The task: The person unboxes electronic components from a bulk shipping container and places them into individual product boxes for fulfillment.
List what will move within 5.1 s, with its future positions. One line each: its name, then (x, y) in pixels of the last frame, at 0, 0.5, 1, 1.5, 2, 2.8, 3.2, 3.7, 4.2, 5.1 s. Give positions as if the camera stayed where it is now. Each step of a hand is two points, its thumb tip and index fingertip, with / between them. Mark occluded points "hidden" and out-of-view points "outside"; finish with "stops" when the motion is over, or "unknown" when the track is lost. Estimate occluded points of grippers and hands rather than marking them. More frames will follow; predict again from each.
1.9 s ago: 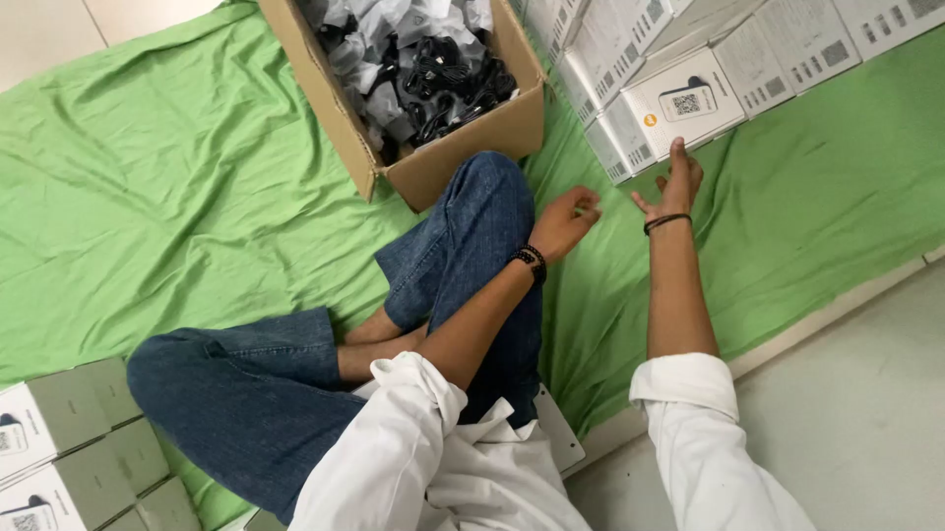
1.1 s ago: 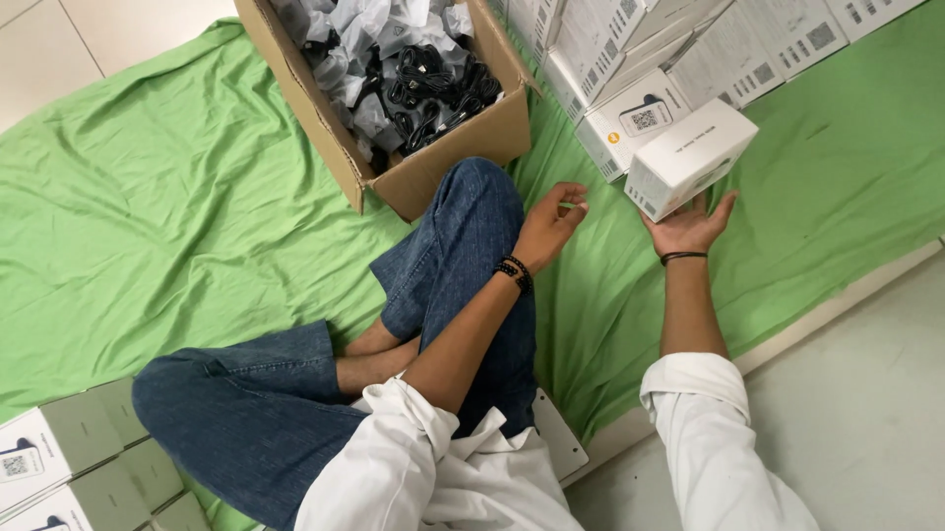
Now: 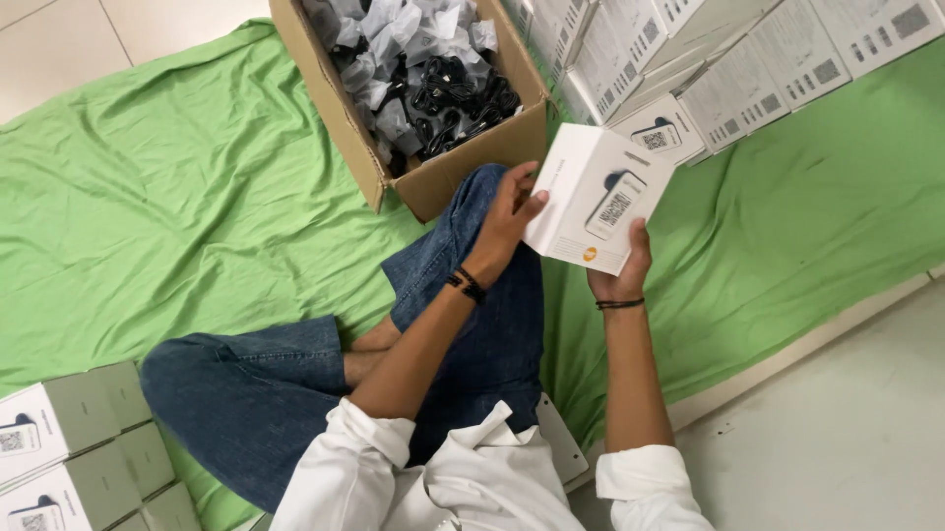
white product box with QR picture: (598, 199) (323, 201) (300, 234) (306, 207) (314, 197) (313, 203) (304, 212) (288, 222) (304, 214) (327, 212)
white folded cardboard insert: hidden hidden hidden hidden hidden hidden hidden (293, 227) (293, 227) (319, 221)
left hand: (543, 195)/(538, 172) (287, 243)/(289, 216) (227, 249)/(246, 231) (262, 234)/(288, 228) (268, 216)/(277, 212) (370, 273)/(368, 274) (367, 257)/(363, 251) (350, 262)/(328, 238) (364, 262)/(349, 250) (354, 258)/(359, 255)
right hand: (643, 220)/(617, 192) (346, 246)/(370, 200) (338, 225)/(342, 220) (337, 224)/(348, 216) (340, 217)/(367, 215) (327, 213)/(331, 217) (324, 230)/(321, 245) (226, 190)/(232, 158) (346, 234)/(333, 212) (340, 240)/(307, 206)

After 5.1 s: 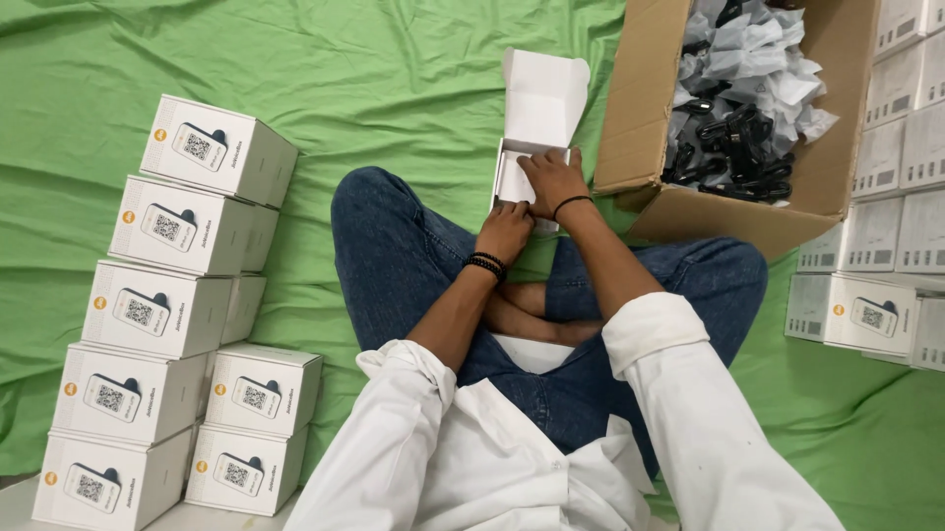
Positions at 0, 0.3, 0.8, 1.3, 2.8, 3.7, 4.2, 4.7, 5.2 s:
white folded cardboard insert: (521, 177) (528, 167) (447, 124) (379, 94) stops
coiled black cable: hidden hidden hidden hidden (712, 149) (536, 198) (520, 181) stops
adapter in translucent wrap: hidden hidden hidden hidden hidden hidden hidden (687, 136) (575, 169)
left hand: (526, 229)/(527, 228) (526, 229)/(528, 224) (538, 231)/(533, 219) (565, 232)/(539, 215) (692, 169)/(707, 134) (558, 185)/(564, 170) (675, 207)/(683, 150) (676, 211)/(684, 155) (565, 168)/(565, 165)
right hand: (529, 206)/(524, 158) (537, 203)/(536, 147) (464, 164)/(465, 106) (600, 161)/(603, 128) (732, 137)/(740, 132) (630, 150)/(635, 138) (645, 168)/(645, 154) (681, 148)/(692, 126) (592, 186)/(616, 163)

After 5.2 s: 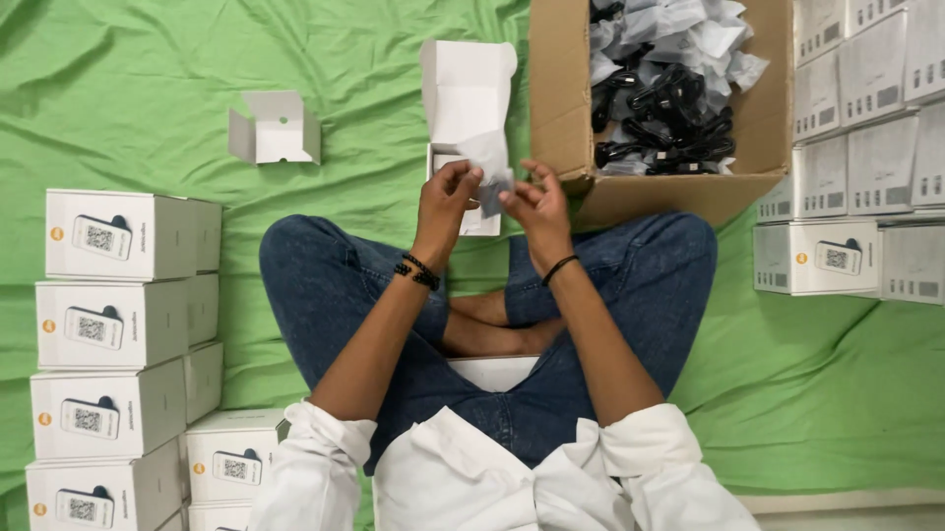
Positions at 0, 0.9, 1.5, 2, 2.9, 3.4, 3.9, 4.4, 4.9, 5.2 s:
adapter in translucent wrap: (489, 174) (475, 205) (475, 201) (469, 185) (475, 175) (474, 175) (475, 173) (475, 171) (480, 169) (477, 177)
left hand: (477, 176)/(480, 170) (475, 203)/(470, 186) (439, 203)/(421, 176) (446, 205)/(423, 156) (447, 204)/(446, 174) (447, 202)/(446, 182) (446, 202)/(446, 184) (445, 203)/(447, 174) (448, 201)/(451, 169) (394, 158)/(385, 134)
right hand: (508, 190)/(532, 157) (477, 223)/(492, 185) (478, 202)/(478, 206) (466, 184)/(476, 187) (478, 179)/(487, 170) (471, 181)/(481, 174) (478, 177)/(485, 171) (478, 185)/(487, 166) (486, 189)/(488, 158) (491, 187)/(484, 165)

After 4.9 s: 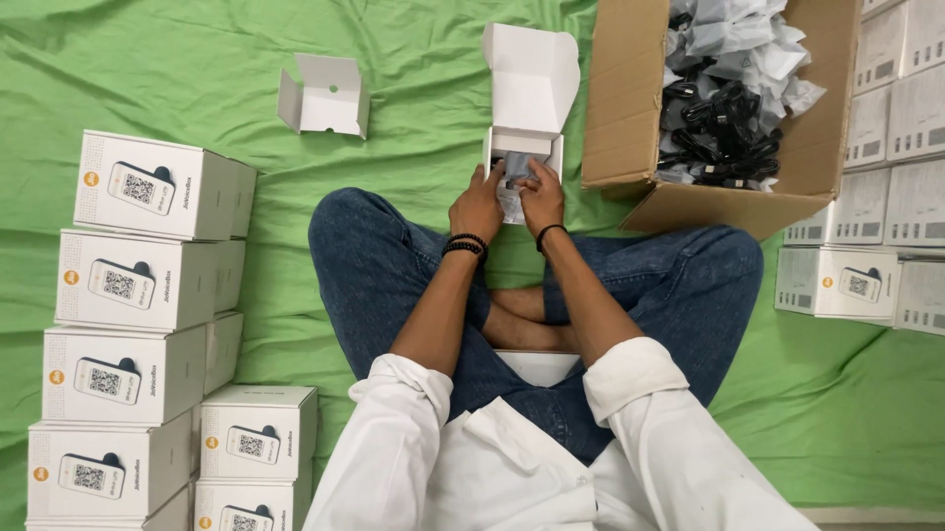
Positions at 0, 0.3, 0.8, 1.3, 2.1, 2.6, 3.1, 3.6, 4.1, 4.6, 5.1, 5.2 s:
white product box with QR picture: (524, 159) (509, 171) (509, 171) (509, 171) (509, 171) (509, 171) (509, 171) (509, 171) (505, 182) (508, 186) stops
white folded cardboard insert: (325, 97) (325, 97) (325, 97) (347, 118) (533, 185) (509, 186) stops
adapter in translucent wrap: (520, 168) (518, 176) (498, 178) (498, 178) (498, 178) hidden hidden hidden hidden hidden hidden hidden
left hand: (491, 198)/(499, 165) (454, 149)/(446, 122) (278, 142)/(249, 119) (294, 153)/(287, 101) (450, 163)/(484, 174) (468, 167)/(462, 153) (504, 210)/(480, 144) (499, 214)/(479, 148) (487, 214)/(476, 158) (493, 193)/(484, 142) (455, 93)/(466, 94) (444, 104)/(469, 111)
right hand: (524, 189)/(530, 158) (532, 188)/(528, 164) (362, 155)/(350, 125) (388, 134)/(379, 98) (589, 174)/(598, 166) (567, 197)/(566, 169) (544, 200)/(553, 160) (540, 199)/(550, 161) (530, 215)/(549, 173) (525, 221)/(543, 177) (598, 109)/(568, 110) (610, 122)/(568, 121)

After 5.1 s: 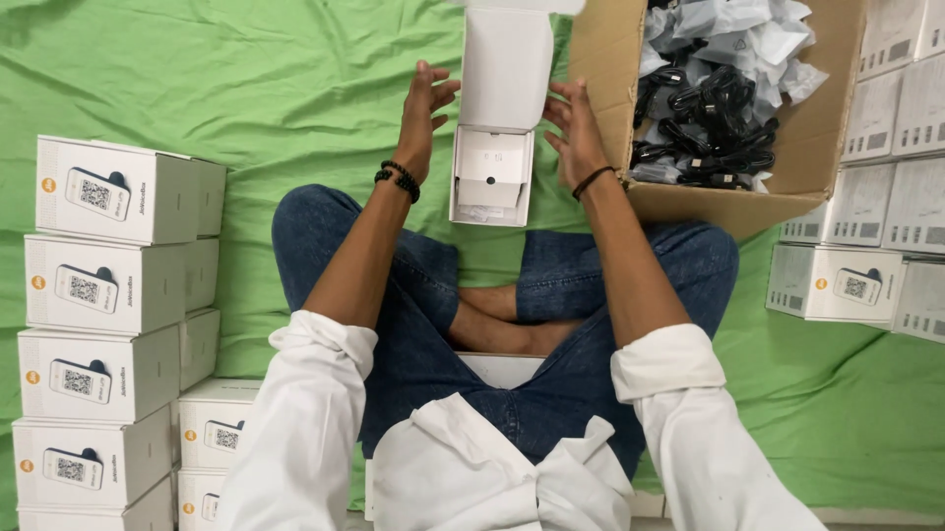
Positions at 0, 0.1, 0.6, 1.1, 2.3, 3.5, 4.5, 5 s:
white product box with QR picture: (493, 162) (494, 167) (490, 198) (493, 186) (499, 202) (497, 198) (362, 189) (150, 409)
left hand: (424, 70)/(443, 71) (412, 82)/(446, 89) (464, 185)/(443, 157) (457, 186)/(454, 176) (452, 173)/(457, 175) (453, 177)/(455, 182) (334, 223)/(337, 210) (186, 442)/(145, 437)
right hand: (580, 83)/(554, 86) (591, 97)/(552, 98) (518, 190)/(532, 168) (535, 174)/(535, 169) (548, 171)/(539, 171) (540, 174)/(533, 174) (434, 194)/(437, 161) (186, 371)/(164, 337)

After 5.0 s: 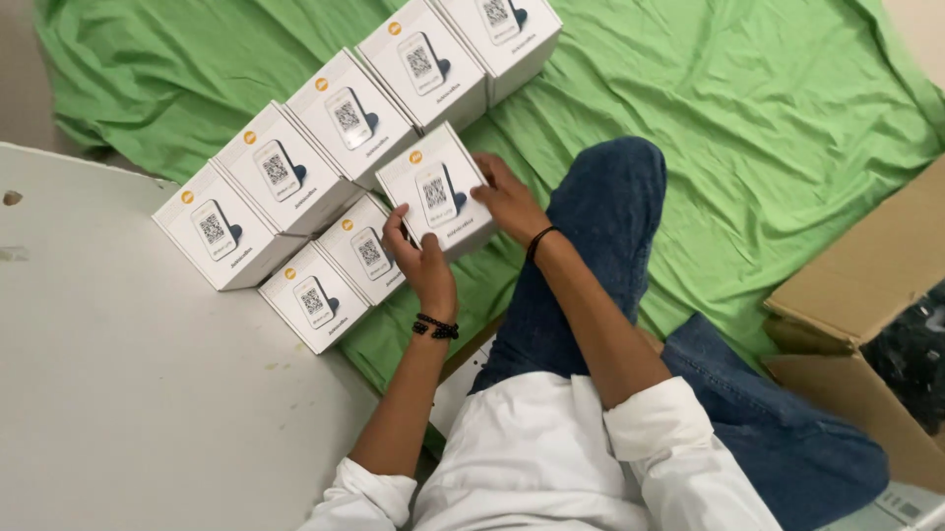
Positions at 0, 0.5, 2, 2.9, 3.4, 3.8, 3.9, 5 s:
white product box with QR picture: (437, 192) (426, 202) hidden hidden (513, 244) stops
white product box with QR picture: hidden hidden hidden hidden outside (868, 317) (804, 298) (780, 273)
left hand: (427, 235)/(406, 205) (446, 245)/(436, 218) unknown
right hand: (472, 190)/(473, 154) (451, 199)/(455, 173) unknown

